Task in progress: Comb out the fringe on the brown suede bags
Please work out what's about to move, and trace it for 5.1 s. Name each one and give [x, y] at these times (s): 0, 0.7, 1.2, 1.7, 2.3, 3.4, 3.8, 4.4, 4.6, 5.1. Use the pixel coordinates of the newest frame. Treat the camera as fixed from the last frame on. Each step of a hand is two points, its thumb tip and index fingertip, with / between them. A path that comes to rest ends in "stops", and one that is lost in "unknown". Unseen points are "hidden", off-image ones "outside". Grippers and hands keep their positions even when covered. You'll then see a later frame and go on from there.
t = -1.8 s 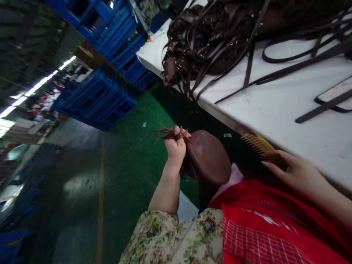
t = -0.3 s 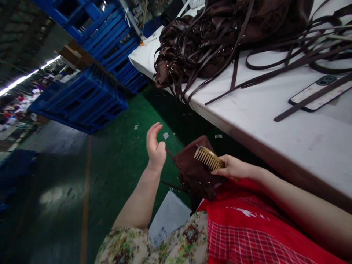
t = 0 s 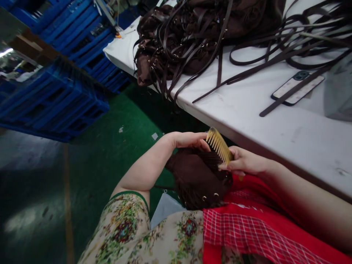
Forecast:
brown suede fringed bag: [198, 178] [215, 175] [215, 173] [215, 175] [206, 180] [204, 178] [203, 178] [200, 172] [199, 172] [207, 182]
yellow wide-tooth comb: [222, 150] [235, 145] [241, 148] [245, 156] [212, 149] [223, 147] [224, 146] [223, 147] [220, 147] [227, 145]
left hand: [209, 141]/[211, 142] [229, 159]/[230, 159] [221, 149]/[219, 159] [215, 144]/[216, 156] [202, 137]/[212, 139] [215, 161]/[211, 157] [206, 161]/[202, 160] [175, 170]/[179, 178] [166, 158]/[166, 161] [226, 171]/[226, 175]
right hand: [220, 170]/[225, 172] [231, 158]/[231, 157] [237, 162]/[237, 159] [242, 168]/[239, 165] [204, 163]/[209, 164] [214, 156]/[217, 159] [214, 153]/[221, 159] [213, 154]/[219, 159] [211, 158]/[217, 162] [217, 153]/[224, 166]

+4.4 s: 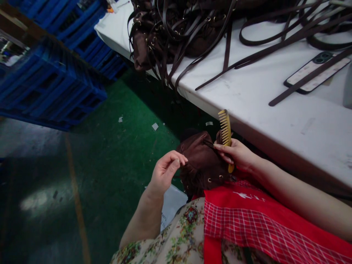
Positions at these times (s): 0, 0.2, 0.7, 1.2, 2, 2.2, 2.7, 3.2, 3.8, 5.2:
brown suede fringed bag: [201, 163] [200, 163] [209, 173] [205, 169] [205, 161] stops
yellow wide-tooth comb: [227, 138] [224, 138] [232, 136] [219, 154] [233, 140] [232, 139] [227, 148] [224, 148] [229, 142] [228, 145]
left hand: [176, 161]/[180, 169] [166, 149]/[166, 152] [229, 163]/[229, 167] [227, 162]/[223, 168] [223, 160]/[222, 170] [222, 158]/[219, 165] [227, 157]/[222, 172] [234, 164]/[232, 168] [237, 159]/[233, 173] [195, 127]/[196, 135]
right hand: [216, 146]/[221, 151] [214, 149]/[219, 154] [221, 144]/[227, 157] [227, 159]/[228, 161] [237, 142]/[237, 149] [238, 146]/[238, 153] [235, 153]/[235, 153] [230, 150]/[232, 153] [234, 147]/[234, 150] [229, 156]/[228, 156]

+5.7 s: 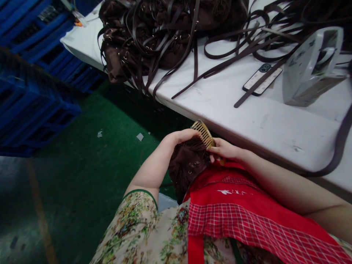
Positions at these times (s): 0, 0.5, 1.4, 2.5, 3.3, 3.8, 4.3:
brown suede fringed bag: [188, 163] [175, 177] [189, 182] [188, 179] [186, 183] stops
yellow wide-tooth comb: [207, 139] [199, 132] [205, 145] [214, 138] [210, 150] [208, 160] [216, 151]
right hand: [204, 150]/[206, 150] [199, 148]/[203, 146] [211, 149]/[212, 153] [218, 143]/[219, 148] [216, 153]/[218, 155] [219, 164]/[218, 164] [220, 155]/[223, 158]

